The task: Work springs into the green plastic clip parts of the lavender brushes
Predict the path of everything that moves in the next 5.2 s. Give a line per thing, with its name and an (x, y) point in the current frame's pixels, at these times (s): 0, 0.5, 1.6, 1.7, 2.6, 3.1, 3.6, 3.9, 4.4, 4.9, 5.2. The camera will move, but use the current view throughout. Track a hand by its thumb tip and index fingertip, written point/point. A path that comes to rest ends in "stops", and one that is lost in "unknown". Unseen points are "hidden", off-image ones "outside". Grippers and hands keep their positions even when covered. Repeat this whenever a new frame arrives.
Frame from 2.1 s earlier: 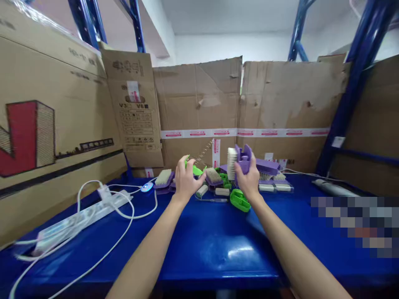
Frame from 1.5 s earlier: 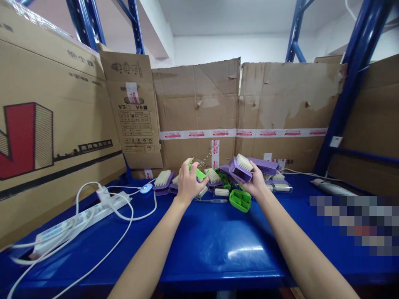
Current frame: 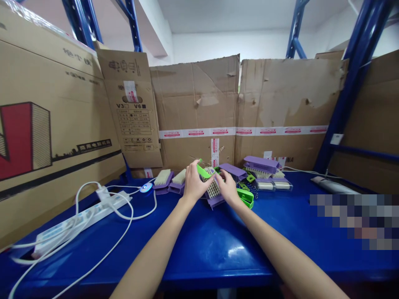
lavender brush with cream bristles: (214, 192) (215, 216) stops
green plastic clip part: (203, 173) (212, 178) (214, 178) (214, 178) (200, 169) (197, 172) (201, 172) (199, 172) (203, 175) stops
thin metal screwdriver: (213, 200) (213, 200) (213, 200) (213, 200) (213, 200) (216, 193) (218, 186) (219, 182) (220, 171) (218, 176) (215, 180)
left hand: (212, 175)/(200, 160) (217, 187)/(215, 167) (222, 189)/(219, 170) (221, 189)/(218, 171) (204, 166)/(202, 170) (205, 173)/(195, 169) (208, 176)/(202, 168) (206, 177)/(195, 161) (207, 180)/(203, 163) (204, 182)/(205, 163) (202, 183)/(207, 165)
right hand: (216, 173)/(218, 170) (224, 168)/(227, 171) (219, 171)/(220, 175) (217, 174)/(219, 176) (244, 174)/(247, 167) (217, 196)/(214, 195) (218, 197)/(219, 198) (222, 184)/(223, 186) (222, 173)/(224, 180) (219, 178)/(221, 183) (214, 184)/(218, 193)

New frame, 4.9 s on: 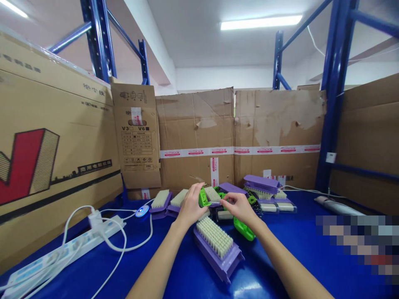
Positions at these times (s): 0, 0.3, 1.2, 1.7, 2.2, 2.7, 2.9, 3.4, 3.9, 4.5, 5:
left hand: (204, 204)/(206, 184) (203, 206)/(208, 186) (206, 207)/(207, 187) (202, 203)/(203, 186) (207, 206)/(207, 186) (205, 203)/(201, 185) (204, 203)/(202, 184) (199, 200)/(198, 182) (202, 204)/(206, 186) (201, 197)/(192, 179) (206, 200)/(195, 192)
right hand: (220, 200)/(222, 205) (215, 207)/(220, 216) (216, 206)/(218, 213) (214, 206)/(218, 214) (219, 205)/(221, 211) (216, 203)/(219, 212) (215, 204)/(218, 211) (220, 202)/(219, 205) (218, 206)/(222, 216) (214, 204)/(215, 212) (218, 203)/(222, 213)

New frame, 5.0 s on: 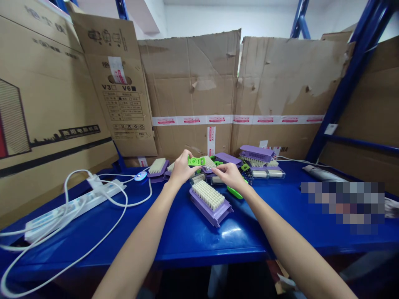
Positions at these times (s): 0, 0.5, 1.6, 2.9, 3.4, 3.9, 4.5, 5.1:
green plastic clip part: (196, 161) (196, 160) (195, 159) (195, 160) (195, 159) (193, 161) (191, 161) (190, 167)
thin metal screwdriver: (213, 168) (214, 167) (210, 167) (207, 168) (208, 167) (212, 164) (218, 165) (222, 164)
left hand: (200, 166)/(190, 159) (203, 166)/(187, 161) (200, 165)/(193, 158) (199, 163)/(194, 159) (199, 163)/(193, 159) (201, 162)/(193, 163) (190, 161)/(189, 163) (191, 167)/(189, 162)
right hand: (212, 169)/(216, 177) (216, 167)/(214, 174) (210, 168)/(213, 177) (208, 169)/(209, 177) (209, 168)/(210, 177) (213, 165)/(214, 171) (218, 166)/(219, 169) (224, 169)/(222, 162)

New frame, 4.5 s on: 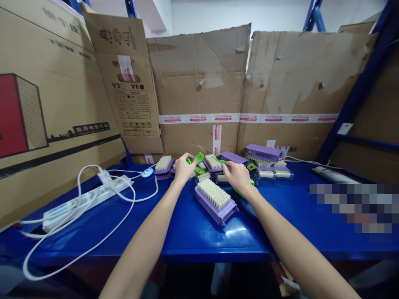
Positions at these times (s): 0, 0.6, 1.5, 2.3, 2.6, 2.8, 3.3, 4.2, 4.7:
lavender brush with cream bristles: (216, 200) (216, 200) (214, 202) (199, 192) (196, 161) (181, 157) (176, 160) (173, 159) (172, 159)
thin metal screwdriver: (223, 164) (228, 163) (239, 155) (240, 154) (239, 152) hidden hidden (262, 146) (270, 152)
left hand: (196, 159)/(195, 160) (196, 165)/(195, 160) (217, 229)/(229, 193) (208, 202)/(205, 184) (206, 158)/(195, 158) (193, 154)/(176, 152) (186, 152)/(173, 149) (178, 157)/(170, 151) (181, 158)/(165, 148)
right hand: (223, 165)/(224, 168) (229, 168)/(228, 161) (240, 161)/(238, 154) (242, 161)/(239, 153) (242, 161)/(239, 153) (242, 163)/(240, 156) (244, 161)/(242, 156) (261, 155)/(259, 152) (263, 157)/(278, 150)

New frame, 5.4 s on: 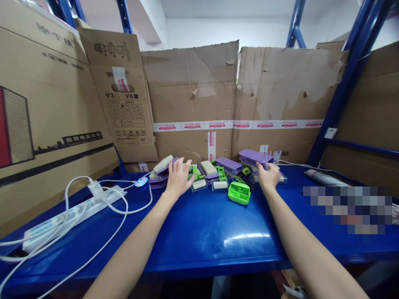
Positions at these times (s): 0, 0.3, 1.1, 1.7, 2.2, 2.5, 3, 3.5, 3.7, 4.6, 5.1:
green plastic clip part: (239, 193) (239, 193) (239, 193) (239, 193) (239, 193) (236, 193) (231, 188) (235, 157) (232, 155) (232, 160) (232, 160)
lavender brush with cream bristles: (256, 159) (252, 154) (215, 153) (208, 158) stops
thin metal screwdriver: (266, 161) (263, 156) (230, 152) (224, 155) (238, 177) (240, 190) (229, 195) (233, 162) hidden hidden hidden
small cream roller in clear holder: (220, 185) (220, 185) (220, 185) (220, 185) (219, 185) (211, 183) hidden hidden hidden hidden hidden
left hand: (193, 173)/(190, 161) (195, 174)/(193, 162) (200, 184)/(201, 174) (198, 179)/(197, 169) (221, 197)/(223, 191) (213, 192)/(212, 188) (213, 193)/(211, 188) (207, 190)/(208, 187) (208, 192)/(209, 187) stops
right hand: (258, 162)/(262, 168) (255, 158)/(260, 166) (221, 153)/(221, 153) (214, 157)/(218, 159) (235, 179)/(240, 184) (233, 197)/(243, 196) (232, 197)/(238, 197) (232, 164)/(239, 168) (228, 161)/(235, 164) (255, 164)/(258, 165) (252, 170)/(258, 167)

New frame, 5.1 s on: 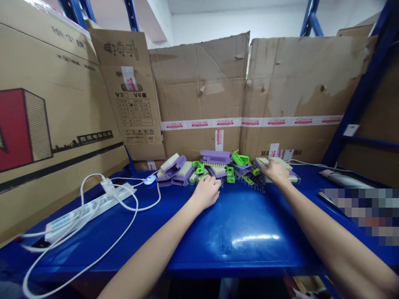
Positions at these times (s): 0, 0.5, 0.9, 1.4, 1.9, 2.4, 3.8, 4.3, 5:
lavender brush with cream bristles: (264, 166) (264, 166) (264, 166) (267, 168) (274, 170) (283, 157) (242, 148) (226, 166) (229, 170)
left hand: (218, 191)/(218, 187) (218, 190)/(221, 183) (214, 188)/(215, 183) (219, 182)/(213, 172) (215, 179)/(215, 179) (215, 178)/(216, 178) unknown
right hand: (262, 169)/(268, 166) (261, 164)/(269, 165) (263, 170)/(272, 168) (263, 178)/(277, 170) (270, 174)/(281, 170) (278, 160)/(292, 154) (237, 160)/(252, 143) (226, 173)/(232, 160) (226, 177)/(235, 160)

